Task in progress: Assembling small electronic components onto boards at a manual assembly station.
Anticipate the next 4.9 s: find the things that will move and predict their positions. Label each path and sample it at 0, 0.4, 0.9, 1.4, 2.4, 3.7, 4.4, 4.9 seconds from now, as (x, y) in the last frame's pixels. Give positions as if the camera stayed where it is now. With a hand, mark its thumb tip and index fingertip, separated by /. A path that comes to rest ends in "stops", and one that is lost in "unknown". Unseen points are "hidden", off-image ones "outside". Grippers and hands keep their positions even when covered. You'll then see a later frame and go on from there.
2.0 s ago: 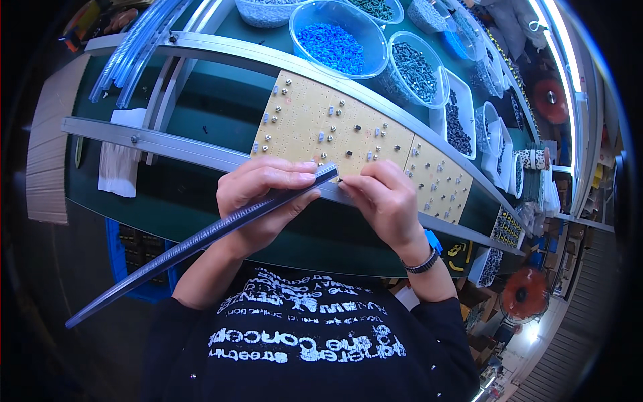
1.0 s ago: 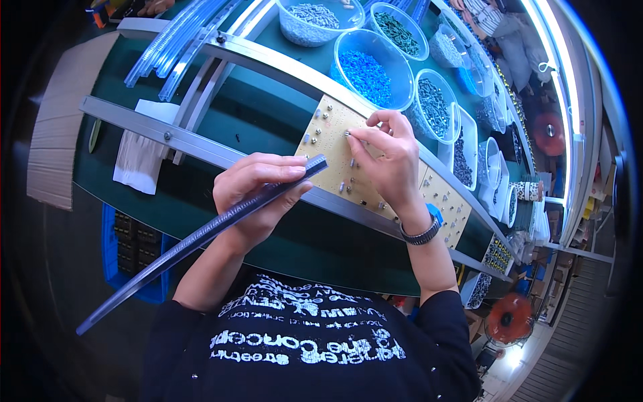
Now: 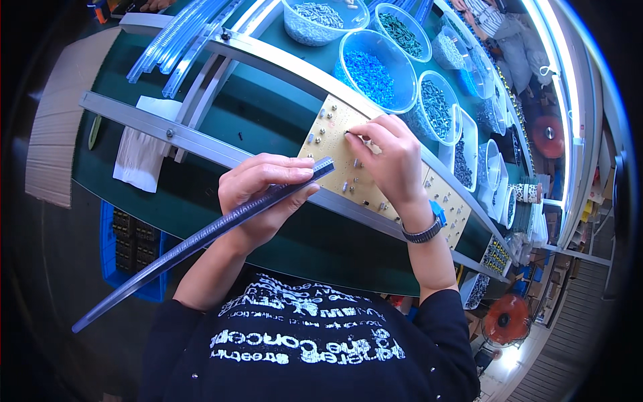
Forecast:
clear plastic component tube: (211, 254) (217, 268) (205, 229) (201, 239) (202, 219) (444, 131) hidden hidden
clear plastic chip tube, nearly empty: hidden hidden hidden hidden hidden hidden outside (336, 314)
right hand: (357, 139)/(358, 137) (350, 177)/(341, 175) (349, 164)/(349, 157) (346, 169)/(348, 161) (338, 189)/(337, 182) (429, 270)/(480, 255) (185, 109)/(167, 69) (445, 302)/(458, 287)

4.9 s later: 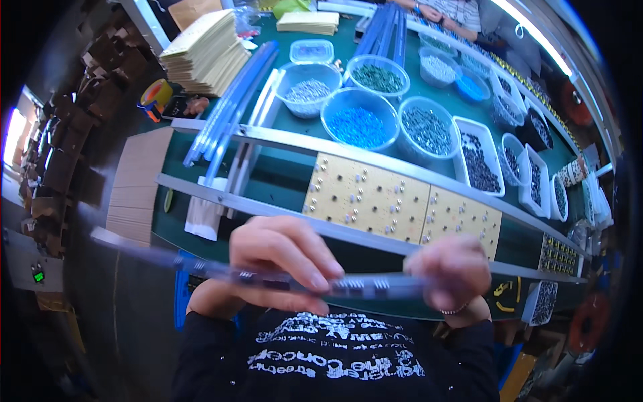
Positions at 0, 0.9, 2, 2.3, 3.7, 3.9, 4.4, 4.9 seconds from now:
clear plastic chip tube, nearly empty: (286, 281) (256, 290) (285, 288) (298, 284) (274, 357) (282, 307) hidden hidden
left hand: (313, 291)/(313, 252) (295, 232)/(288, 232) (328, 237)/(324, 234) (341, 239)/(336, 237) (272, 374)/(270, 373) (278, 332)/(274, 330) (234, 274)/(218, 270) (191, 135)/(191, 141)
right hand: (427, 297)/(429, 276) (431, 259)/(427, 252) (425, 263)/(427, 260) (425, 261)/(426, 258) (432, 264)/(423, 260) (419, 267)/(409, 263) (395, 266)/(389, 263) (392, 261)/(385, 260)

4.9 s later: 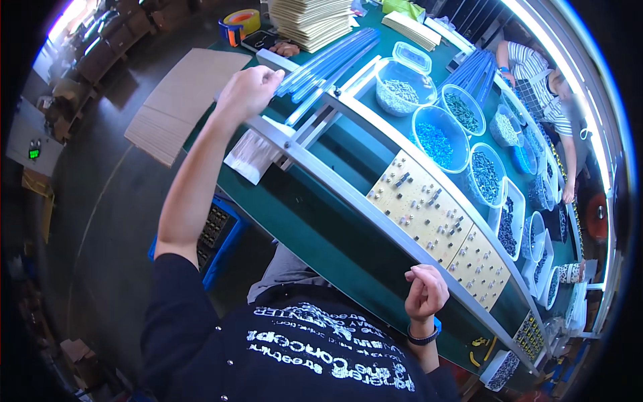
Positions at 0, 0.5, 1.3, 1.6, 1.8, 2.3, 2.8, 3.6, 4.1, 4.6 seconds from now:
clear plastic tube of black chips: hidden (352, 113) (230, 214) (254, 223) (310, 233) (388, 273) (391, 288) (400, 286) (394, 280) (389, 291)
tan circuit board: (422, 207) (422, 207) (422, 207) (422, 207) (422, 207) (422, 207) (422, 207) (422, 207) (406, 190) (393, 183)
tan circuit board: (479, 266) (479, 266) (479, 266) (479, 266) (479, 266) (479, 266) (479, 266) (471, 264) (461, 253) (461, 252)
left hand: (278, 68)/(272, 75) (344, 107)/(347, 127) (223, 254)/(211, 245) (245, 246)/(230, 241) (305, 248)/(286, 238) (428, 271)/(436, 265) (439, 268)/(443, 262) (428, 274)/(437, 267) (442, 258)/(446, 252) (426, 271)/(431, 266)
right hand: (418, 273)/(414, 269) (424, 282)/(435, 274) (332, 274)/(339, 239) (298, 222)/(293, 205) (350, 267)/(343, 254) (477, 247)/(488, 228) (493, 277)/(502, 272) (486, 304)/(500, 299) (482, 298)/(499, 288) (484, 302)/(494, 292)

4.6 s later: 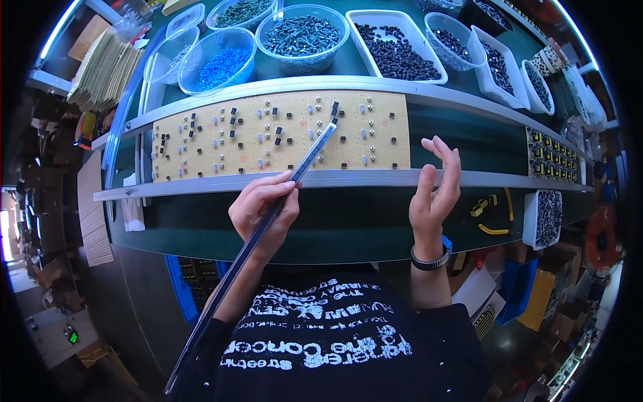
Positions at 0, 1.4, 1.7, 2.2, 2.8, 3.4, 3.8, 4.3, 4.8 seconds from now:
clear plastic tube of black chips: (251, 243) (268, 228) (266, 221) (255, 235) (244, 237) (229, 231) (199, 266) (211, 26) hidden
small black chip: hidden (382, 132) (387, 132) (385, 146) (351, 140) hidden hidden hidden hidden
left hand: (294, 188)/(289, 182) (318, 181)/(316, 175) (295, 193)/(288, 188) (281, 221)/(270, 212) (274, 226)/(262, 217) (256, 220)/(244, 214) (244, 273)/(228, 241) (222, 233)/(216, 223) (202, 213)/(199, 207)
right hand: (423, 164)/(431, 142) (411, 156)/(414, 149) (391, 135)/(392, 130) (401, 136)/(381, 134) (363, 141)/(346, 130) (324, 155)/(331, 106) (290, 291)/(242, 217) unknown

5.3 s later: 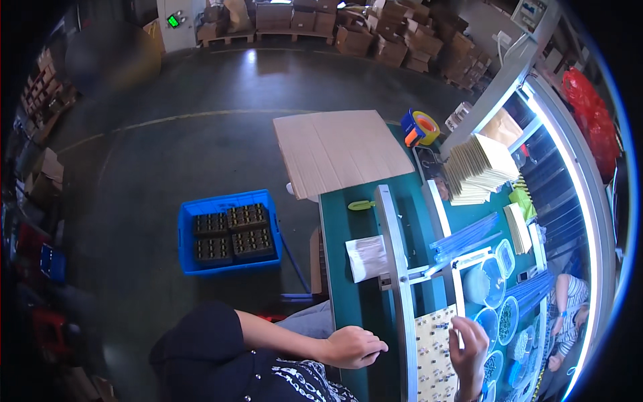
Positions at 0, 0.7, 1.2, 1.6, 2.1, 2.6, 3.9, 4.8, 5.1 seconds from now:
left hand: (376, 353)/(383, 349) (381, 353)/(388, 347) (387, 346)/(390, 341) (376, 341)/(384, 338) (374, 380)/(380, 379) (386, 355)/(402, 349) outside outside outside
right hand: (453, 329)/(454, 320) (466, 373)/(467, 366) (456, 376)/(458, 370) outside outside outside outside outside outside

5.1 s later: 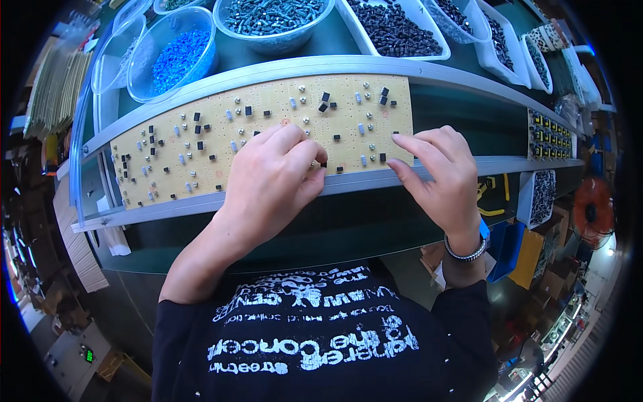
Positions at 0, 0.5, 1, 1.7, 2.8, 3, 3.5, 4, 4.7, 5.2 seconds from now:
tan circuit board: (173, 153) (173, 153) (173, 153) (173, 153) (173, 153) (173, 153) (173, 153) (189, 150) (206, 146) (206, 146)
tan circuit board: (327, 125) (327, 125) (327, 125) (327, 125) (327, 125) (327, 125) (327, 125) (343, 118) (370, 119) (370, 119)
small black chip: (384, 100) (384, 100) (381, 125) (380, 127) (380, 127) (380, 127) hidden hidden hidden hidden
small black chip: (323, 107) (323, 107) (323, 103) (318, 130) (320, 132) (320, 132) (320, 132) (320, 132) hidden hidden
small black chip: hidden hidden hidden hidden hidden hidden (261, 149) (261, 149) (328, 147) (327, 155)
small black chip: hidden hidden hidden hidden hidden hidden hidden (221, 139) (221, 139) (270, 127)
left hand: (315, 169)/(316, 161) (314, 139)/(314, 125) (319, 109)/(319, 97) (313, 139)/(310, 128) (313, 101)/(311, 90) (312, 104)/(310, 94) (189, 115)/(180, 90) (137, 201)/(118, 187) (237, 149)/(235, 131) (259, 140)/(260, 129)
right hand: (396, 162)/(401, 140) (393, 120)/(400, 108) (387, 135)/(392, 122) (392, 134)/(398, 114) (391, 109)/(398, 81) (393, 117)/(401, 91) (356, 116)/(343, 99) (362, 131)/(356, 116) (347, 149)/(348, 137) (346, 168)/(340, 147)

